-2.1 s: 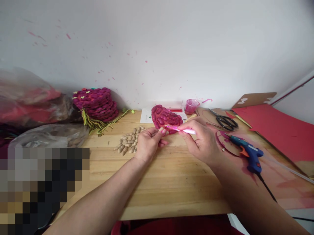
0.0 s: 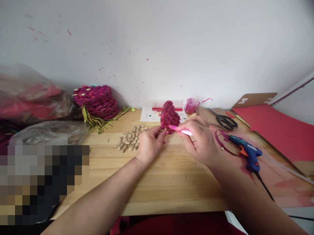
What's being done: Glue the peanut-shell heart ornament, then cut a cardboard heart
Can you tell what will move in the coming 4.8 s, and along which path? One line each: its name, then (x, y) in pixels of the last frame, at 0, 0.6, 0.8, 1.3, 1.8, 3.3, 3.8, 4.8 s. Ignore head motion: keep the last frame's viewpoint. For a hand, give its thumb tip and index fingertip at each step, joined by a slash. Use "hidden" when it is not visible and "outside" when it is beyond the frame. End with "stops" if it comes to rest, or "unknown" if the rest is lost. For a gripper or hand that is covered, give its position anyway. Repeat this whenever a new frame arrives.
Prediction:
white and pink paintbrush: (180, 130) (182, 128) (182, 129) (179, 131) (179, 132) (181, 126) (185, 124) (184, 126)
left hand: (168, 131)/(168, 133) (167, 131)/(168, 131) (169, 130)/(168, 131) (169, 127)/(166, 131) (169, 127)/(165, 130) (167, 127)/(163, 130) stops
right hand: (181, 131)/(178, 132) (184, 128)/(181, 130) (182, 129)/(180, 130) (179, 132)/(178, 133) (180, 134)/(176, 134) (184, 126)/(183, 126) stops

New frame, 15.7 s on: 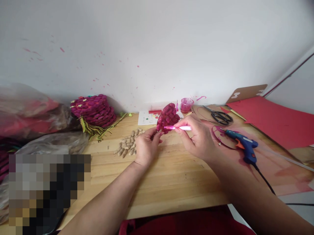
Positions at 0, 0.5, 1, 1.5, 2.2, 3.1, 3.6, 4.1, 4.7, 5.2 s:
white and pink paintbrush: (177, 128) (181, 124) (207, 94) (189, 98) (202, 93) (178, 123) (179, 123) (175, 128) (182, 121) (183, 121)
right hand: (179, 127)/(178, 128) (182, 124)/(182, 124) (203, 94)/(204, 95) (184, 101)/(190, 101) (201, 90)/(202, 91) (176, 123)/(177, 124) (178, 122)/(178, 123) (175, 128)/(174, 130) (181, 120)/(182, 121) (182, 120)/(184, 121)

